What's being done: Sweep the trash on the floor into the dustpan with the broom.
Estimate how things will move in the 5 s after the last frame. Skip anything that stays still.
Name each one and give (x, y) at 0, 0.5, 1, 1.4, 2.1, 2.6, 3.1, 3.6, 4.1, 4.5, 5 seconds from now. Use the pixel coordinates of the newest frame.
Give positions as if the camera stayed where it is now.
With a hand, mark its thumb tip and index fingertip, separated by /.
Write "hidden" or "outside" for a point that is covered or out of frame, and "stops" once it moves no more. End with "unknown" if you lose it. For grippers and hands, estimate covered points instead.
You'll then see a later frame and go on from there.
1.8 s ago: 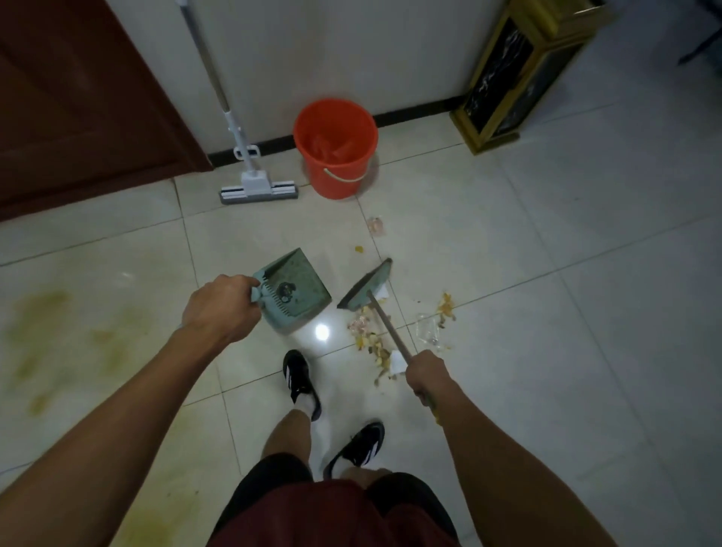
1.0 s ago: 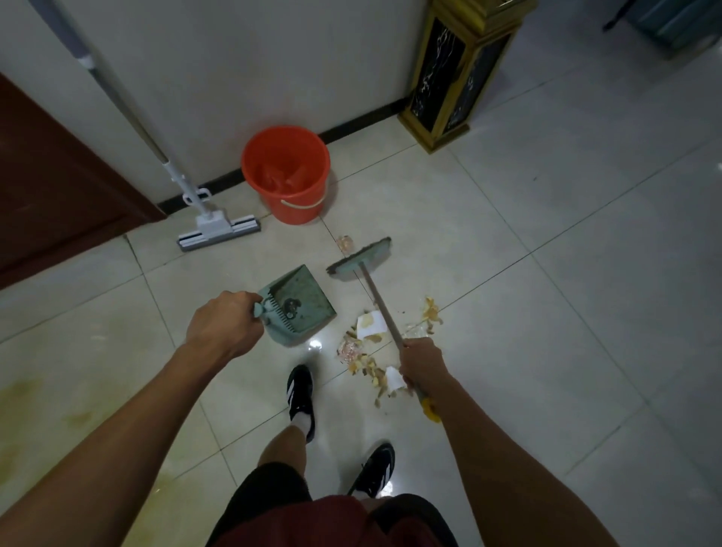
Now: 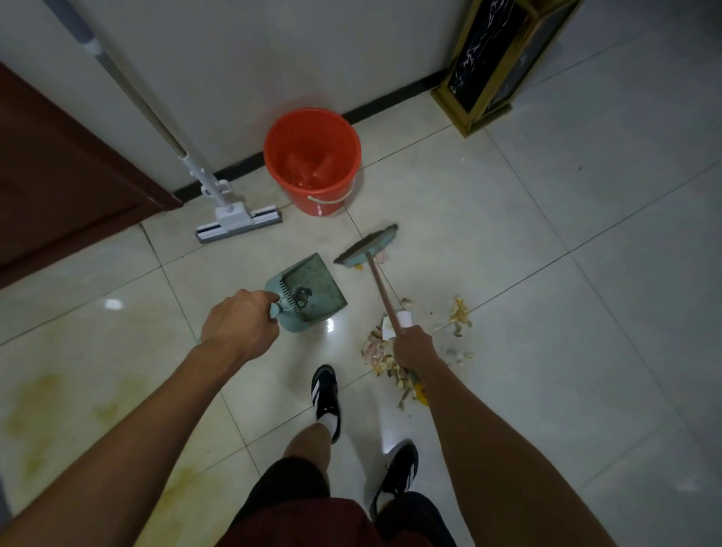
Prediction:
green long-handled dustpan: (306, 293) (366, 391) (393, 506) outside outside outside outside outside outside outside outside
green broom with yellow handle tip: (373, 266) (439, 374) (483, 453) (477, 501) (432, 470) (504, 493) (556, 531) outside (595, 494) (634, 514) (662, 486)
pile of peels and paper scraps: (393, 350) (407, 356) (427, 379) (424, 382) (424, 382) (452, 398) (494, 415) (494, 415) (505, 401) (528, 415) (426, 353)
left hand: (272, 317)/(276, 311) (330, 431)/(335, 415) outside/(356, 530) outside outside outside outside outside outside outside outside
right hand: (402, 342)/(403, 341) (476, 454)/(475, 446) (542, 545)/(533, 521) outside (521, 490)/(509, 471) (592, 511)/(577, 496) (656, 520)/(636, 511) (624, 489)/(610, 482) (675, 442)/(656, 432) (721, 456)/(698, 445) outside

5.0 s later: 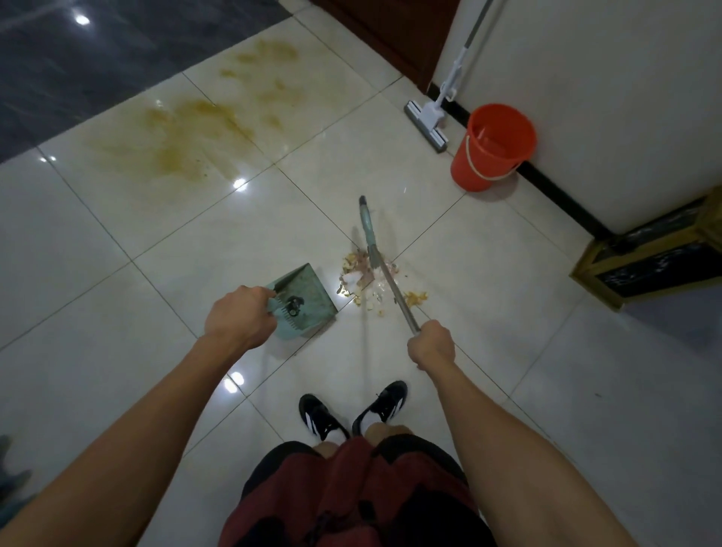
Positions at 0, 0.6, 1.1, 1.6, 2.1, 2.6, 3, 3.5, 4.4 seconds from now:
green long-handled dustpan: (299, 303) (368, 290) (387, 287) (334, 270) (308, 252) (314, 248) (320, 249) (310, 260) (294, 293)
green broom with yellow handle tip: (380, 262) (468, 292) (469, 305) (411, 270) (402, 242) (406, 240) (387, 243) (347, 265) (334, 255)
pile of peels and paper scraps: (364, 280) (364, 280) (364, 280) (376, 257) (367, 246) (367, 246) (366, 248) (331, 265) (302, 294)
left hand: (263, 313)/(275, 298) (335, 289)/(336, 284) (346, 285)/(352, 280) (298, 272)/(305, 266) (278, 254)/(287, 245) (284, 247)/(285, 241) (292, 249)/(298, 239) (281, 266)/(290, 259) (255, 301)/(263, 294)
right hand: (419, 346)/(421, 342) (469, 355)/(467, 355) (469, 345)/(469, 349) (412, 308)/(413, 307) (408, 296)/(410, 296) (422, 289)/(424, 289) (409, 303)/(410, 298) (386, 330)/(383, 326) (387, 320)/(383, 309)

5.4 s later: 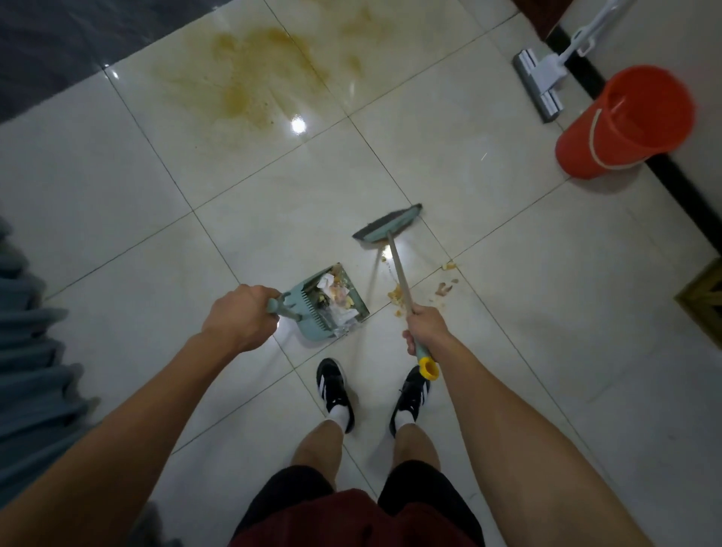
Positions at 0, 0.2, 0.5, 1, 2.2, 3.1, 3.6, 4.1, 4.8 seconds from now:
green long-handled dustpan: (324, 305) (326, 303) (350, 320) (388, 355) (370, 356) (338, 378) (310, 379) (314, 366) (286, 393)
green broom with yellow handle tip: (393, 247) (394, 275) (415, 309) (469, 295) (426, 342) (386, 366) (410, 335) (386, 349) (324, 379)
pile of peels and paper scraps: (336, 298) (338, 298) (359, 311) (389, 339) (377, 340) (348, 353) (320, 355) (325, 347) (300, 363)
left hand: (269, 312)/(279, 304) (277, 311)/(289, 301) (305, 325)/(316, 314) (342, 348)/(347, 349) (321, 368)/(330, 355) (296, 384)/(309, 363) (264, 370)/(268, 370) (267, 371)/(279, 360) (248, 388)/(257, 373)
right hand: (414, 320)/(406, 314) (415, 360)/(414, 346) (435, 397)/(434, 381) (493, 404)/(486, 382) (441, 438)/(443, 424) (414, 482)/(415, 455) (431, 432)/(436, 416) (401, 428)/(404, 423) (371, 471)/(372, 457)

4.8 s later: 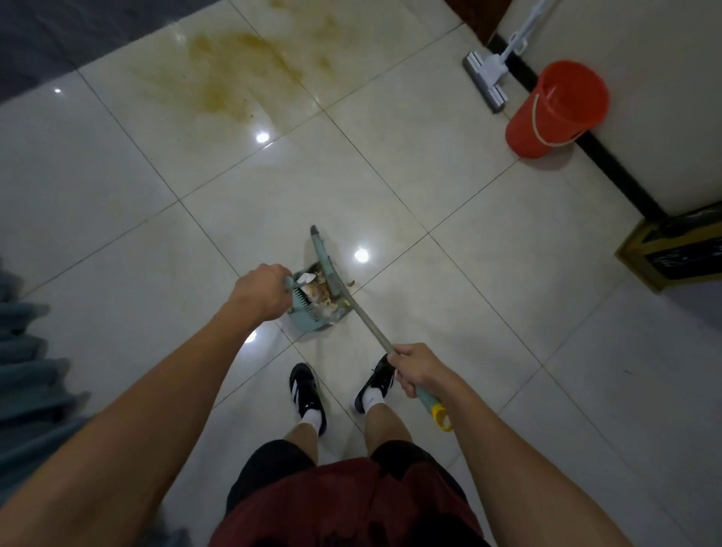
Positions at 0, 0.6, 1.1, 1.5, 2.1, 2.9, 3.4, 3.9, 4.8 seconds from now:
green long-handled dustpan: (316, 299) (305, 300) (304, 302) (298, 317) (300, 327) (254, 313) (277, 317) (276, 300) (263, 306)
green broom with yellow handle tip: (344, 292) (368, 275) (330, 302) (328, 311) (351, 276) (327, 287) (351, 296) (366, 283) (306, 290)
pile of peels and paper scraps: (317, 292) (310, 295) (306, 297) (295, 309) (301, 322) (256, 307) (279, 312) (277, 297) (264, 301)
left hand: (283, 293)/(288, 285) (260, 305)/(264, 304) (269, 305)/(274, 303) (256, 322)/(261, 319) (249, 342)/(254, 336) (205, 325)/(214, 320) (231, 316)/(240, 309) (235, 304)/(246, 291) (221, 312)/(231, 300)
right hand: (394, 359)/(391, 355) (402, 335)/(404, 336) (369, 366)/(372, 359) (380, 375)/(378, 374) (400, 346)/(396, 340) (339, 357)/(335, 357) (378, 385)/(374, 377) (384, 374)/(387, 355) (354, 398)/(361, 373)

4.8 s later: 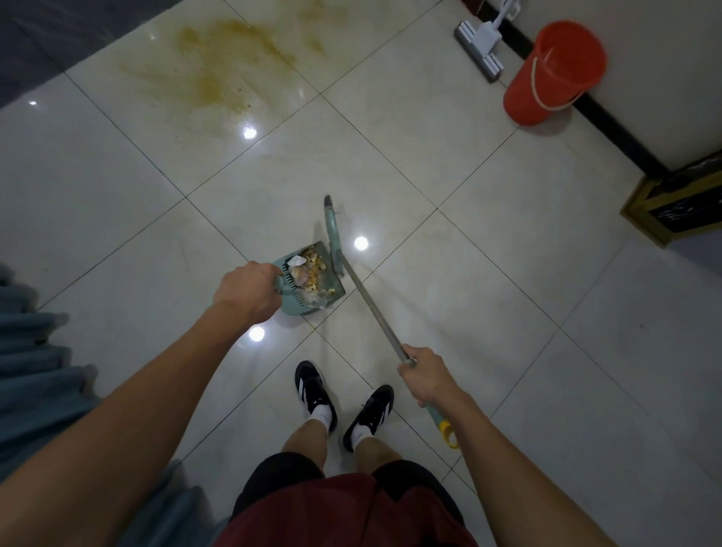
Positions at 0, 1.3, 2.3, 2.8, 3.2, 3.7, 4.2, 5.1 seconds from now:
green long-handled dustpan: (308, 280) (282, 293) (269, 298) (263, 296) (256, 301) (253, 285) (347, 174) (573, 16)
green broom with yellow handle tip: (344, 263) (346, 268) (335, 270) (301, 286) (290, 255) (328, 236) (429, 174) (615, 77)
pile of peels and paper scraps: (309, 275) (282, 287) (270, 290) (266, 290) (259, 295) (253, 277) (349, 168) (580, 14)
left hand: (270, 289)/(276, 278) (243, 309)/(251, 300) (236, 320)/(241, 308) (240, 327)/(245, 315) (213, 327)/(219, 321) (214, 298)/(217, 299) (302, 186)/(307, 186) (534, 7)/(535, 13)
right hand: (405, 362)/(407, 339) (398, 362)/(397, 344) (391, 368)/(393, 346) (364, 377)/(362, 357) (361, 356)/(363, 332) (386, 332)/(386, 311) (456, 260)/(448, 266) (611, 137)/(608, 144)

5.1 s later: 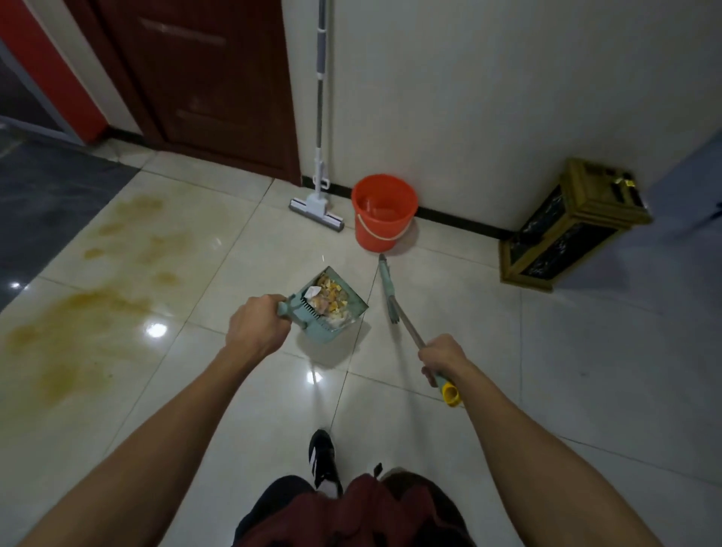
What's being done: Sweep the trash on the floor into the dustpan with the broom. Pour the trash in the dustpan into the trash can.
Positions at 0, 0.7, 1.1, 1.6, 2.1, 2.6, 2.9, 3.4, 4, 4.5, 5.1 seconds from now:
green long-handled dustpan: (325, 305) (376, 166) (398, 119) (407, 120) (404, 124) (399, 133) (397, 133) (388, 107) (398, 123) (397, 119) (397, 112)
green broom with yellow handle tip: (397, 307) (433, 237) (446, 214) (456, 197) (459, 180) (454, 140) (442, 121) (428, 111) stops
pile of peels and paper scraps: (329, 300) (382, 158) (406, 112) (414, 119) (413, 130) (408, 139) (405, 141) (393, 127) (398, 143) (402, 156) (402, 156)
left hand: (284, 319)/(289, 318) (322, 156)/(322, 155) (363, 128)/(370, 119) (380, 145)/(387, 145) (382, 156)/(388, 158) (384, 169)/(388, 169) (382, 173)/(386, 170) (375, 161)/(376, 157) (385, 173)/(384, 177) (380, 175)/(378, 178) (383, 168)/(381, 170)
right hand: (423, 367)/(427, 365) (450, 264)/(452, 268) (461, 245)/(460, 247) (468, 233)/(467, 233) (466, 218)/(464, 221) (465, 199)/(467, 198) (456, 192)/(458, 188) (443, 184)/(441, 181) stops

